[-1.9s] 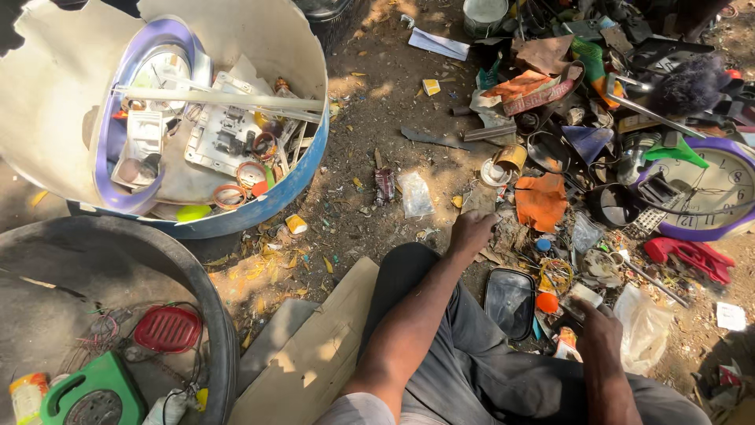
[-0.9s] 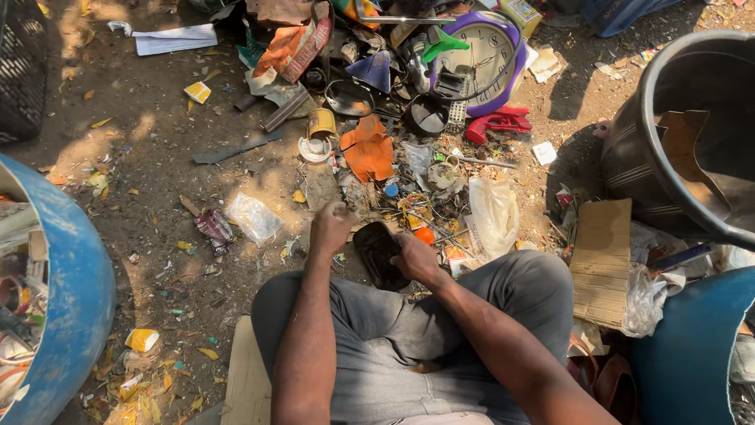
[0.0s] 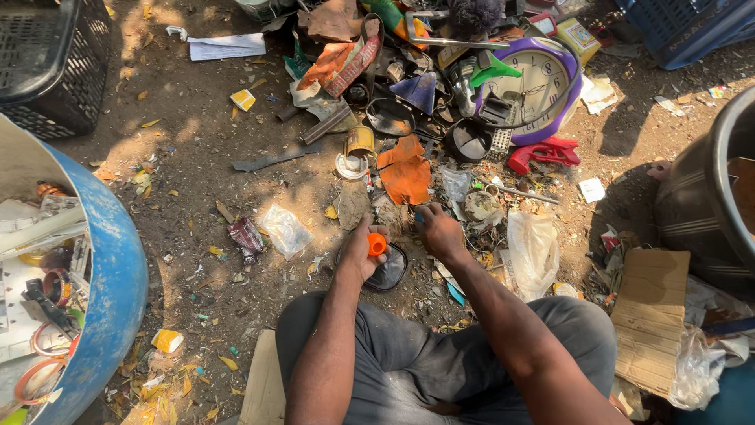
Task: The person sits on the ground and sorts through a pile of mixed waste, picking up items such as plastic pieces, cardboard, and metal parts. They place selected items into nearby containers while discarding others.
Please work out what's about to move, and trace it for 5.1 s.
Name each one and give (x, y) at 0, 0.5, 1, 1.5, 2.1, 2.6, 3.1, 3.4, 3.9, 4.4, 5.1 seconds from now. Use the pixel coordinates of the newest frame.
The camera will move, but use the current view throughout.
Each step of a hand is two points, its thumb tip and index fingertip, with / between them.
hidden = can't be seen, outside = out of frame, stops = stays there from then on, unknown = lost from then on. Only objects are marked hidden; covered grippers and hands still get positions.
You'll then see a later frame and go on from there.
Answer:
black plastic tray: (385, 268) (369, 257) (456, 234) (719, 270) outside stops
orange plastic cap: (376, 244) (348, 222) (320, 228) (330, 231) (429, 287) (370, 259) outside stops
brown cardboard scraps: (352, 204) (352, 204) (352, 204) (352, 204) (352, 204) (352, 204) (352, 204) (352, 204) (354, 199) (392, 225) (643, 299)
clear plastic wrapper: (284, 230) (284, 230) (284, 230) (284, 230) (284, 230) (284, 230) (284, 230) (284, 230) (284, 230) (284, 230) (269, 216)
blue bottle cap: (419, 216) (416, 241) (413, 265) stops
left hand: (365, 213)/(383, 229) (350, 208)/(352, 212) (316, 215)/(316, 219) (350, 225)/(343, 223) (424, 260)/(444, 267) (381, 260)/(380, 255) (124, 265)/(167, 250) (320, 208)/(321, 209) (391, 225)/(362, 210) (405, 245)/(396, 236) (290, 229)/(250, 227)
right hand: (413, 221)/(417, 211) (378, 273)/(392, 242) (473, 255)/(471, 249) (709, 307)/(702, 298) (441, 311)/(447, 274) (432, 290)/(434, 249) (424, 284)/(428, 252) (433, 291)/(433, 263) (434, 294)/(430, 268) (432, 242)/(425, 239) (579, 231)/(584, 230)

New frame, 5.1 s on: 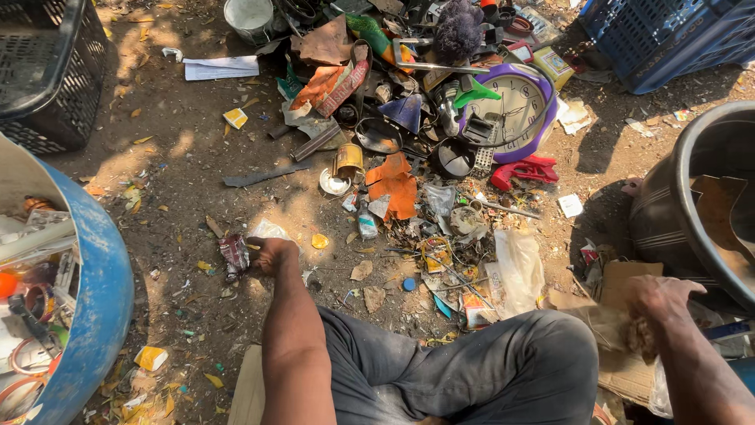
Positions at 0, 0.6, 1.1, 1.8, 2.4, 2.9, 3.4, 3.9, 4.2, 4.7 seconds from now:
brown cardboard scraps: (643, 331) (665, 350) stops
clear plastic wrapper: (268, 233) (383, 211) (366, 198) (492, 275) (734, 381) (365, 340) hidden hidden hidden hidden
crumpled grayish plastic film: (439, 199) (445, 194) (467, 192) hidden hidden hidden hidden hidden hidden hidden
left hand: (287, 246)/(248, 243) (389, 231)/(369, 204) (376, 206)/(366, 201) (391, 264)/(409, 275) (357, 269)/(354, 264) (398, 269)/(387, 261) (403, 282)/(389, 268) (388, 274)/(380, 274) (410, 263)/(400, 260) (403, 286)/(396, 280)
right hand: (575, 257)/(582, 257) (451, 200)/(454, 191) (471, 199)/(476, 188) (504, 294)/(522, 289) (744, 388)/outside (362, 379)/(374, 317) outside (475, 270)/(481, 261) (442, 260)/(446, 263) (466, 225)/(470, 224)

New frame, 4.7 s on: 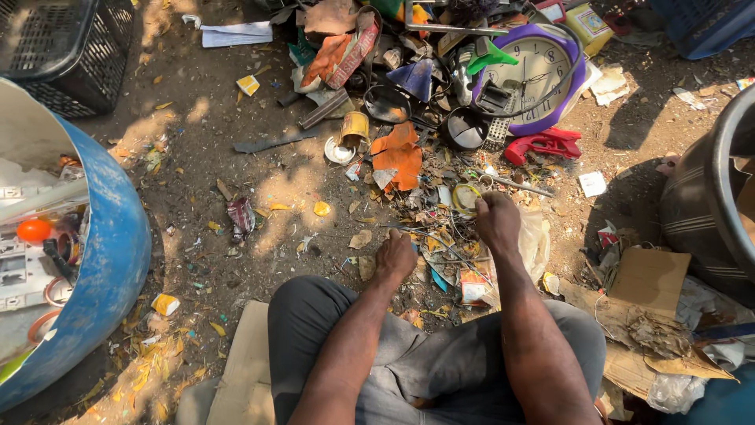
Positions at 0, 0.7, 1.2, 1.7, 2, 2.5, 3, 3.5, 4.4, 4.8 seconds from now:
yellow plastic ring: (466, 196) hidden hidden hidden (454, 223) (335, 304) (462, 257) outside (341, 215) hidden
thin curved wire: hidden hidden (416, 237) (320, 169) (300, 180) (382, 195) hidden hidden hidden hidden
left hand: (406, 252)/(401, 246) (114, 388)/(63, 384) (397, 243)/(396, 248) (318, 198)/(324, 195) (320, 195)/(332, 198) (376, 207)/(384, 205) (402, 220)/(405, 223) (409, 227)/(409, 226) (362, 196)/(368, 190) (74, 212)/(79, 207)
right hand: (477, 199)/(482, 199) (433, 226)/(436, 230) (433, 241)/(431, 236) (431, 221)/(433, 222) (478, 201)/(476, 202) (369, 267)/(361, 247) (472, 241)/(468, 228) outside (446, 245)/(451, 230) (451, 222)/(460, 204)

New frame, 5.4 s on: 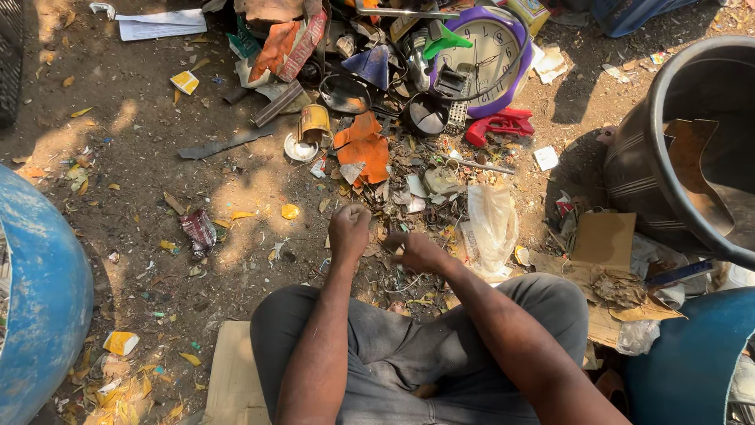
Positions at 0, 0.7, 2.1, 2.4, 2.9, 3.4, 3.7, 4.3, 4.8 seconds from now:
flat beige plastic piece: (415, 185) (415, 185) (206, 259) hidden hidden hidden hidden hidden hidden
small dirty translucent container: (442, 181) (442, 181) (442, 181) (442, 181) (443, 173) (416, 156) (385, 202) (404, 223) (392, 229)
left hand: (365, 211)/(362, 210) (371, 210)/(356, 211) (210, 255)/(200, 229) outside/(60, 398) (385, 229)/(372, 213) (362, 205)/(357, 201) (402, 222)/(365, 181) (364, 205)/(385, 218) (367, 218)/(371, 200)
right hand: (396, 258)/(393, 247) (382, 233)/(389, 222) (424, 212)/(424, 210) (369, 229)/(367, 225) (441, 194)/(443, 182) (433, 148)/(417, 151) (395, 197)/(387, 193) (419, 237)/(402, 203) (392, 231)/(396, 212)

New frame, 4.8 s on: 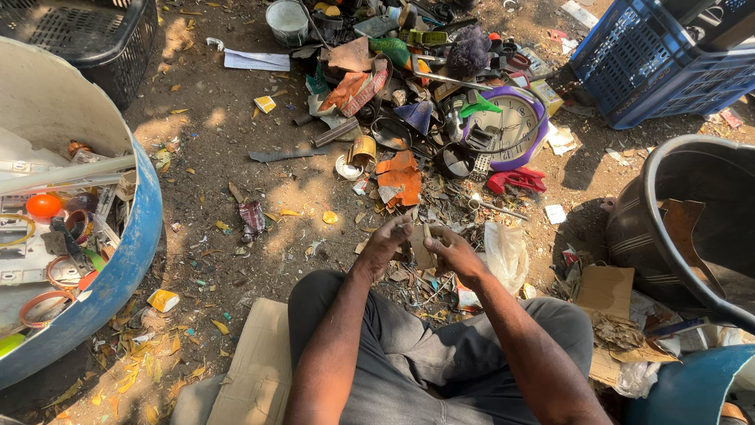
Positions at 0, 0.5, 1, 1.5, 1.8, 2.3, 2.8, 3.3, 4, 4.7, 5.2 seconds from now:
small dirty translucent container: (421, 244) (408, 228) (407, 225) (420, 228) (426, 234) (422, 231) (413, 226) outside hidden hidden hidden
curved gray plastic strip: hidden hidden hidden hidden hidden hidden hidden (386, 238) (384, 237) (416, 238) hidden
left hand: (404, 227)/(405, 220) (397, 222)/(409, 214) (388, 218)/(407, 217) (404, 243)/(414, 206) (410, 260)/(419, 208) (409, 256)/(416, 206) (391, 228)/(413, 213) (357, 234)/(372, 223) (378, 245)/(381, 219) (413, 240)/(405, 247) (380, 228)/(382, 227)
right hand: (425, 240)/(427, 232) (417, 230)/(417, 218) (418, 236)/(416, 222) (446, 223)/(440, 215) (461, 237)/(451, 225) (434, 254)/(433, 240) (417, 242)/(428, 229) (341, 313)/(333, 256) (429, 263)/(426, 254) (433, 259)/(438, 235) (414, 296)/(411, 278)

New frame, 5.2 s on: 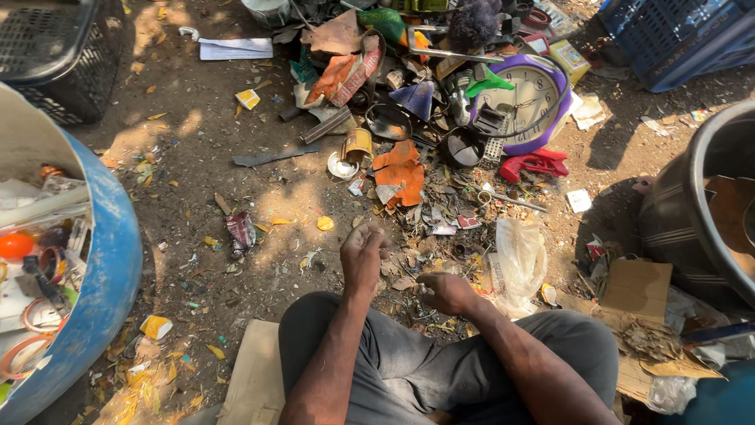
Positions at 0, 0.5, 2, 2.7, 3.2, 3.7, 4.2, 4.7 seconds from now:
small green plastic piece: hidden hidden hidden hidden (428, 224) (421, 242) (415, 261) (412, 253)
left hand: (378, 231)/(380, 229) (400, 226)/(394, 222) (417, 249)/(409, 239) (419, 230)/(419, 235) (398, 226)/(407, 236) (407, 236)/(407, 234) (420, 247)/(420, 242) (406, 226)/(418, 236)
right hand: (420, 297)/(418, 276) (464, 219)/(464, 219) (488, 240)/(492, 249) (435, 268)/(437, 265) (440, 223)/(445, 226) (458, 233)/(459, 234) (466, 219)/(464, 219) (459, 222)/(460, 214)

